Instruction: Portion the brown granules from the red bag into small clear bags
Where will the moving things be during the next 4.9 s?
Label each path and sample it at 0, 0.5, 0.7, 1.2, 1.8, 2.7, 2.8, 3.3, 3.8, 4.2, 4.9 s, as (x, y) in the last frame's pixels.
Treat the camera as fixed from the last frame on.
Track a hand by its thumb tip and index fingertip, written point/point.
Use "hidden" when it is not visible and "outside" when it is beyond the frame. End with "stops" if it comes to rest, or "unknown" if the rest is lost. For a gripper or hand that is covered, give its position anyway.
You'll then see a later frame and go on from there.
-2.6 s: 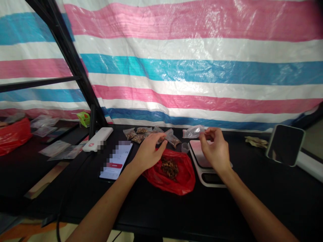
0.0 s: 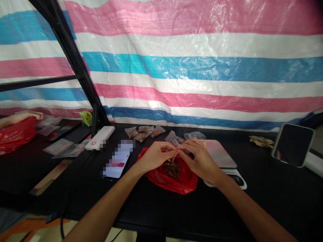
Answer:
small clear zip bag: (175, 154) (175, 153) (177, 151) (179, 148) (176, 149) (162, 137) stops
small clear zip bag: (173, 138) (173, 138) (173, 138) (173, 138) (173, 138) (173, 138) (173, 138) (163, 135) (160, 134) (162, 139) (162, 143)
left hand: (179, 153)/(179, 156) (180, 154)/(178, 157) (174, 147)/(172, 149) (169, 158)/(172, 157) (181, 164)/(175, 151) (164, 143)/(164, 140) (166, 145)/(166, 142) (166, 143)/(166, 138) (160, 129)/(167, 135) (170, 136)/(170, 143) (172, 143)/(173, 148)
right hand: (180, 151)/(176, 152) (179, 152)/(179, 156) (182, 153)/(185, 159) (183, 145)/(182, 133) (182, 150)/(185, 136) (184, 145)/(181, 146) (181, 149)/(179, 149) (178, 151)/(175, 147) (187, 145)/(179, 134) (186, 144)/(179, 133) (184, 143)/(183, 139)

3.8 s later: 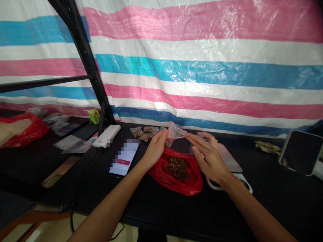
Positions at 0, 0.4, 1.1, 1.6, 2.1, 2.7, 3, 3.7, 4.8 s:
small clear zip bag: (174, 134) (178, 139) (175, 143) (180, 150) (177, 144) (183, 151) (188, 150) (185, 150) (181, 154)
left hand: (166, 130)/(172, 136) (176, 137)/(175, 144) (177, 145)/(178, 150) (182, 150)/(182, 158) (175, 148)/(175, 151) (185, 151)/(176, 150) (192, 166)/(185, 144) (189, 161)/(188, 144) (175, 161)/(183, 159)
right hand: (192, 147)/(184, 136) (191, 146)/(185, 135) (189, 145)/(189, 141) (184, 151)/(182, 151) (190, 145)/(186, 146) (187, 146)/(187, 142) (192, 145)/(193, 145) (194, 148)/(193, 144) (190, 149)/(187, 144)

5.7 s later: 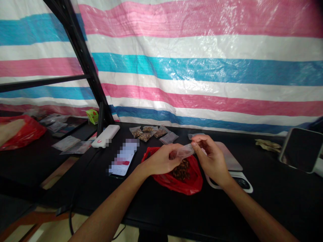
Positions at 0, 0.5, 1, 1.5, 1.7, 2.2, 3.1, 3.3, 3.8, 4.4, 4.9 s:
red plastic bag of granules: (178, 175) (178, 175) (178, 169) (179, 169) (178, 170) (179, 169) (179, 169) (179, 169) (179, 169) (179, 169) (169, 154)
small clear zip bag: (184, 152) (193, 128) stops
small clear zip bag: (161, 132) (161, 132) (161, 132) (161, 132) (161, 132) (161, 132) (161, 132) (161, 132) (168, 125) (175, 135) (188, 132)
left hand: (183, 161)/(189, 156) (164, 140)/(165, 141) (164, 145)/(172, 146) (171, 147)/(175, 147) (173, 148)/(176, 148) (171, 141)/(171, 148) (177, 135)/(179, 132) (163, 135)/(160, 130) (169, 128)/(169, 127) (169, 137)/(170, 129) (194, 174)/(198, 162)
right hand: (193, 143)/(193, 140) (193, 143)/(190, 138) (190, 153)/(183, 151) (193, 152)/(182, 149) (193, 151)/(182, 146) (192, 145)/(187, 142) (201, 139)/(197, 131) (203, 137)/(197, 132) (232, 145)/(215, 145) (188, 137)/(185, 135) (200, 133)/(198, 131)

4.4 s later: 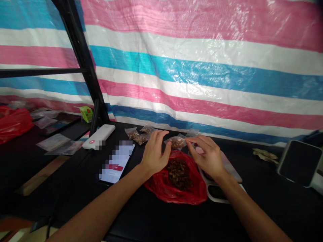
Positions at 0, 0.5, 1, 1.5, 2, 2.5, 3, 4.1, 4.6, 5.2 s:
red plastic bag of granules: (177, 179) (167, 161) (169, 163) (174, 170) stops
small clear zip bag: (176, 143) (190, 140) (189, 138) (178, 143) (178, 143) (178, 146) (183, 146) (171, 134) (171, 136) (171, 136)
small clear zip bag: (141, 138) (141, 138) (141, 138) (141, 138) (141, 138) (141, 138) (141, 138) (141, 138) (141, 138) (157, 138)
left hand: (168, 143)/(169, 134) (192, 185)/(197, 172) (185, 160)/(187, 159) (181, 149)/(177, 146) (178, 147)/(176, 151) (172, 148)/(173, 153) (175, 157)/(176, 150) (169, 139)/(165, 132) (158, 133)/(157, 126) (160, 137)/(162, 132)
right hand: (188, 143)/(185, 141) (200, 141)/(198, 138) (199, 139)/(198, 138) (181, 149)/(180, 152) (179, 149)/(179, 152) (181, 148)/(179, 138) (180, 147)/(181, 137) (186, 143)/(184, 134) (186, 146)/(180, 144) (186, 146)/(179, 144)

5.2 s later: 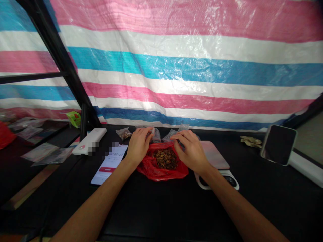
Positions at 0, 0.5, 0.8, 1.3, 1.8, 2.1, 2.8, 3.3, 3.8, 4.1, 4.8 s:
small clear zip bag: (148, 136) (167, 146) (168, 144) (164, 142) (165, 143) (166, 143) (166, 145) (167, 147) (168, 146) (169, 141) (171, 142)
smartphone with lit screen: (109, 165) (109, 165) (109, 165) (109, 165) (108, 153) stops
left hand: (152, 135)/(154, 130) (164, 144)/(171, 143) (164, 145)/(170, 142) (139, 161)/(131, 144) (109, 161)/(95, 148) (159, 146)/(160, 143) (169, 142)/(170, 144) (170, 144)/(167, 147) (164, 149)/(162, 152) (161, 148)/(161, 153) (171, 153)/(167, 144)
right hand: (176, 141)/(170, 140) (172, 143)/(170, 139) (172, 143)/(170, 141) (174, 141)/(173, 141) (174, 140)/(173, 141) (173, 140)/(174, 144) (170, 145)/(171, 147) (169, 146)/(169, 150) (173, 148)/(174, 152) (175, 141)/(171, 138) (171, 144)/(172, 134)

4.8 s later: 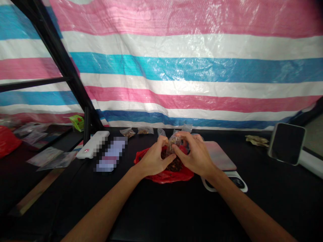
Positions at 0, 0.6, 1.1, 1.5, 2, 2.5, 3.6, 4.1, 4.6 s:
red plastic bag of granules: (169, 172) (169, 172) (169, 172) (169, 172) (159, 168) (159, 161) (164, 173) stops
small clear zip bag: (174, 144) (174, 148) (177, 143) (180, 136) (176, 137) stops
small clear zip bag: (145, 131) (145, 131) (145, 131) (145, 131) (145, 131) (145, 131) (146, 137) (170, 141) (168, 150)
left hand: (174, 155)/(170, 145) (180, 162)/(172, 142) (179, 159)/(172, 137) (163, 140)/(165, 145) (160, 138)/(161, 145) (158, 136)/(160, 145) (147, 140)/(147, 138) (167, 146)/(172, 143) (171, 145)/(169, 149)
right hand: (175, 145)/(175, 136) (179, 143)/(177, 135) (183, 139)/(182, 133) (187, 133)/(188, 128) (175, 179)/(167, 176) (171, 165)/(170, 169) (181, 139)/(179, 141) (175, 141)/(174, 144) (171, 150)/(171, 151)

